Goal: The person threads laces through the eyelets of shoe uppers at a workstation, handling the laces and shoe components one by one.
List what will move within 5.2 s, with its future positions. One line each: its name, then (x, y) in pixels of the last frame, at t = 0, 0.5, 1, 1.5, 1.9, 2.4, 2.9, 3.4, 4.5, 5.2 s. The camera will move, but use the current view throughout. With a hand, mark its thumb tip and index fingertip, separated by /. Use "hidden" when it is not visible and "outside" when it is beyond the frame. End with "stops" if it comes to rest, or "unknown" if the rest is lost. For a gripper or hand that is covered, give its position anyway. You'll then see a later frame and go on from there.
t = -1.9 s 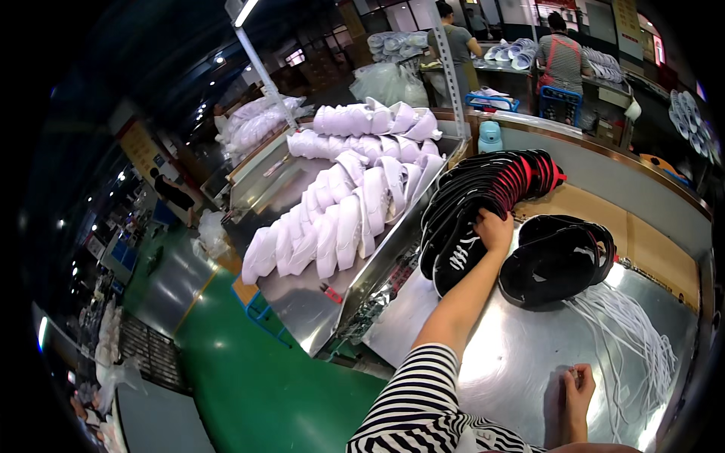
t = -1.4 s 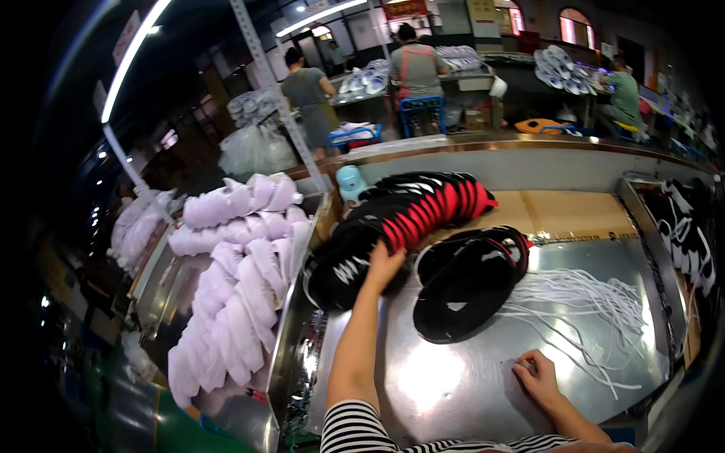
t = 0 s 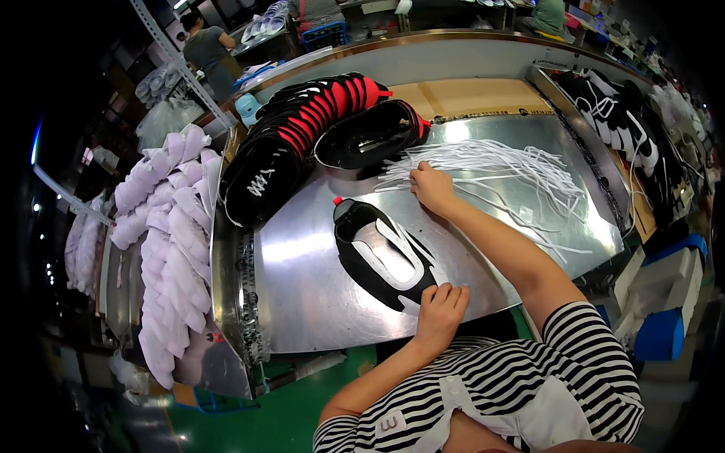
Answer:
black and white shoe upper: (384, 256) (396, 264) (406, 279) (415, 269) (427, 259) (422, 267) (426, 294) (420, 265) (419, 205) (445, 262)
white shoelace: (421, 172) (651, 226) (456, 321) (469, 292) (470, 292) (465, 294) (457, 292) (454, 296) (463, 276) (479, 280)
left hand: (458, 306)/(462, 290) (386, 273)/(380, 250) (403, 281)/(391, 268) (431, 252)/(441, 261) (445, 258)/(453, 260) (447, 267)/(452, 265) (447, 290)/(452, 269) (435, 268)/(434, 258) (419, 239)/(413, 225) (462, 279)/(454, 268)
right hand: (412, 187)/(412, 180) (702, 202)/(693, 197) (458, 254)/(454, 256) (463, 249)/(461, 251) (460, 267)/(459, 272) (473, 274)/(471, 271) (455, 278)/(462, 270) (476, 252)/(479, 232) (512, 340)/(511, 335) (474, 237)/(472, 233)

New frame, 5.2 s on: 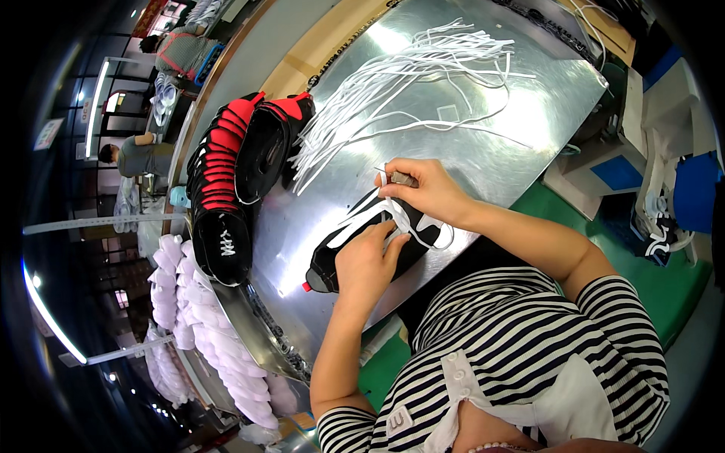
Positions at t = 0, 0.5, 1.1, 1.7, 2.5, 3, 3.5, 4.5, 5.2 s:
black and white shoe upper: (368, 236) (374, 233) (378, 241) (377, 232) (389, 231) (391, 230) (392, 223) (404, 202) (401, 213)
white shoelace: (417, 232) (399, 211) (390, 203) (424, 229) (432, 223) (436, 222) (316, 260) (433, 205) (432, 216)
left hand: (403, 237)/(392, 228) (397, 227)/(390, 232) (406, 243)/(404, 231) (406, 261)/(406, 240) (385, 219)/(382, 211) (388, 228)/(385, 220) (226, 315)/(225, 317) (410, 190)/(408, 187) (401, 201)/(412, 212)
right hand: (382, 192)/(381, 187) (425, 231)/(430, 225) (409, 236)/(414, 225) (434, 195)/(437, 171) (445, 182)/(450, 174) (442, 196)/(449, 180) (449, 176)/(456, 170) (425, 199)/(423, 190) (421, 204)/(422, 181)

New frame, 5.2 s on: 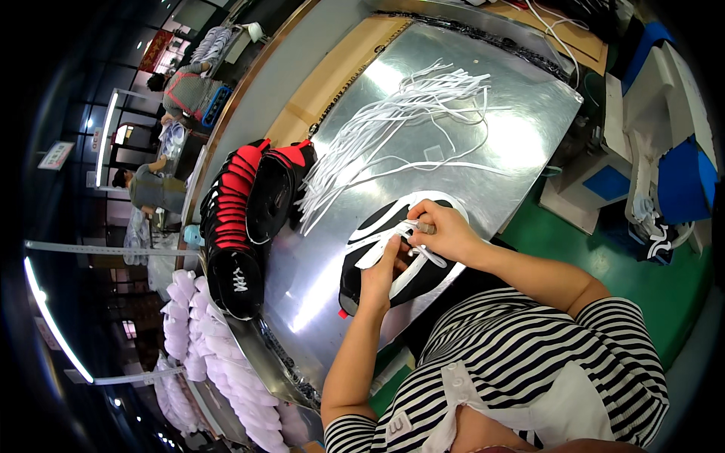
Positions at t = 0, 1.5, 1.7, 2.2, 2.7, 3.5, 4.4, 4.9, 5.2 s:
black and white shoe upper: (397, 249) (395, 260) (398, 259) (398, 261) (391, 266) (398, 258) (396, 262) (399, 267) (399, 270)
white shoelace: (424, 249) (433, 264) (431, 258) (393, 252) (429, 270) (416, 269) (416, 278) (424, 267) (422, 267)
left hand: (395, 238)/(407, 248) (399, 260)/(408, 261) (406, 258)/(400, 245) (303, 312)/(299, 299) (408, 287)/(399, 285) (416, 283)/(404, 279) (419, 290)/(412, 289) (412, 271)/(383, 256) (406, 265)/(388, 261)
right hand: (413, 240)/(413, 219) (422, 242)/(419, 233) (410, 220)/(406, 215) (404, 218)/(406, 205) (410, 224)/(405, 211) (428, 276)/(432, 260) (414, 274)/(403, 267) (403, 253)/(401, 250) (412, 256)/(409, 244)

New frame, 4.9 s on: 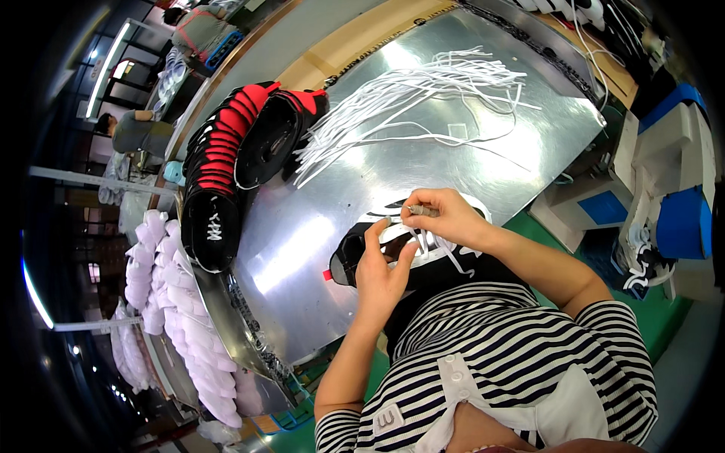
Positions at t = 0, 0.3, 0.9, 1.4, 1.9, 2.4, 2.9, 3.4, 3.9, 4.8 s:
white shoelace: (428, 242) (429, 241) (406, 245) (435, 232) (425, 236) (426, 225) stops
left hand: (416, 244)/(385, 223) (409, 237)/(390, 229) (411, 249)/(401, 230) (399, 231)/(388, 216) (405, 239)/(389, 215) (406, 234)/(392, 211) (401, 223)/(390, 207) (397, 219)/(391, 205) (398, 221)/(391, 207) (418, 250)/(407, 233)
right hand: (410, 223)/(407, 220) (421, 227)/(419, 215) (413, 243)/(410, 220) (443, 199)/(444, 187) (445, 236)/(434, 234) (434, 209)/(428, 200) (430, 223)/(421, 218) (436, 237)/(428, 233) (411, 214)/(418, 217) (442, 245)/(447, 234)

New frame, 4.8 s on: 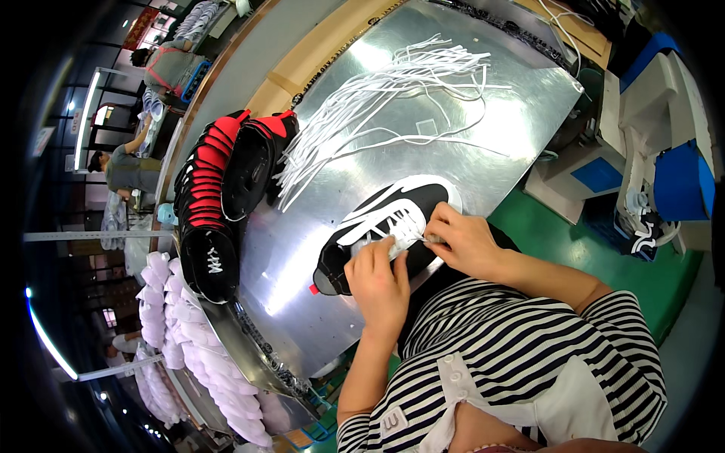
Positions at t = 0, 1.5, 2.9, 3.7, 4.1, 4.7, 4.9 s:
black and white shoe upper: (387, 232) (337, 221) (372, 240) (362, 254) (360, 259) (375, 254) (374, 259)
white shoelace: (406, 231) (407, 224) (389, 229) (391, 250) (378, 255) (378, 233) (380, 240)
left hand: (405, 255)/(390, 241) (366, 239)/(357, 236) (389, 249)/(375, 248) (385, 272)/(379, 274) (381, 270)/(377, 271) (406, 253)/(396, 252) (405, 273)/(396, 275)
right hand: (429, 246)/(432, 235) (441, 277)/(444, 271) (412, 248)/(417, 240) (448, 220)/(443, 205) (397, 244)/(387, 238) (394, 202)/(391, 196) outside

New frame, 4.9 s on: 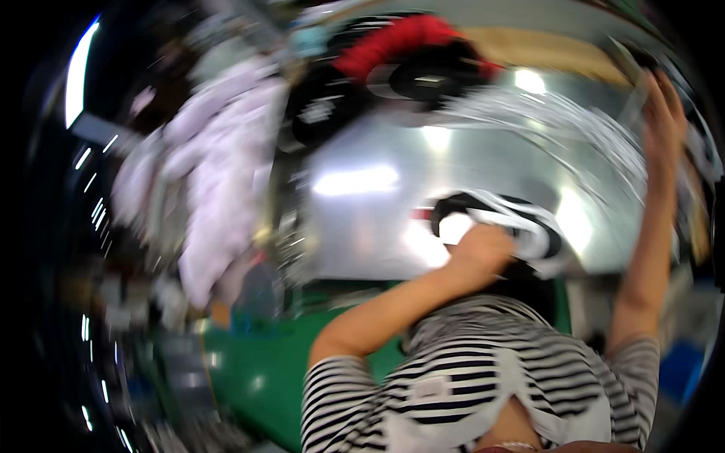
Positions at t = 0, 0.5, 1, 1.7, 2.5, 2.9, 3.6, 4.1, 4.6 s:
black and white shoe upper: (496, 232) (494, 233) (499, 235) (500, 231) (510, 233) (516, 226) (516, 223) stops
white shoelace: (520, 223) (526, 242) (520, 245) (504, 251) (524, 241) (531, 235) (523, 231) (524, 229) (526, 226)
left hand: (507, 263)/(503, 258) (499, 231)/(489, 209) (506, 233)/(493, 207) (503, 236)/(503, 213) (510, 243)/(505, 211) (505, 209)/(506, 196) (499, 244)/(497, 231) (501, 243)/(497, 232) (513, 240)/(507, 228)
right hand: (650, 84)/(648, 72) (537, 237)/(534, 228) (525, 225)/(525, 217) (507, 238)/(513, 219) (532, 249)/(531, 236) (511, 284)/(512, 283) (518, 243)/(518, 245) (519, 245)/(520, 245) (526, 254)/(534, 247)

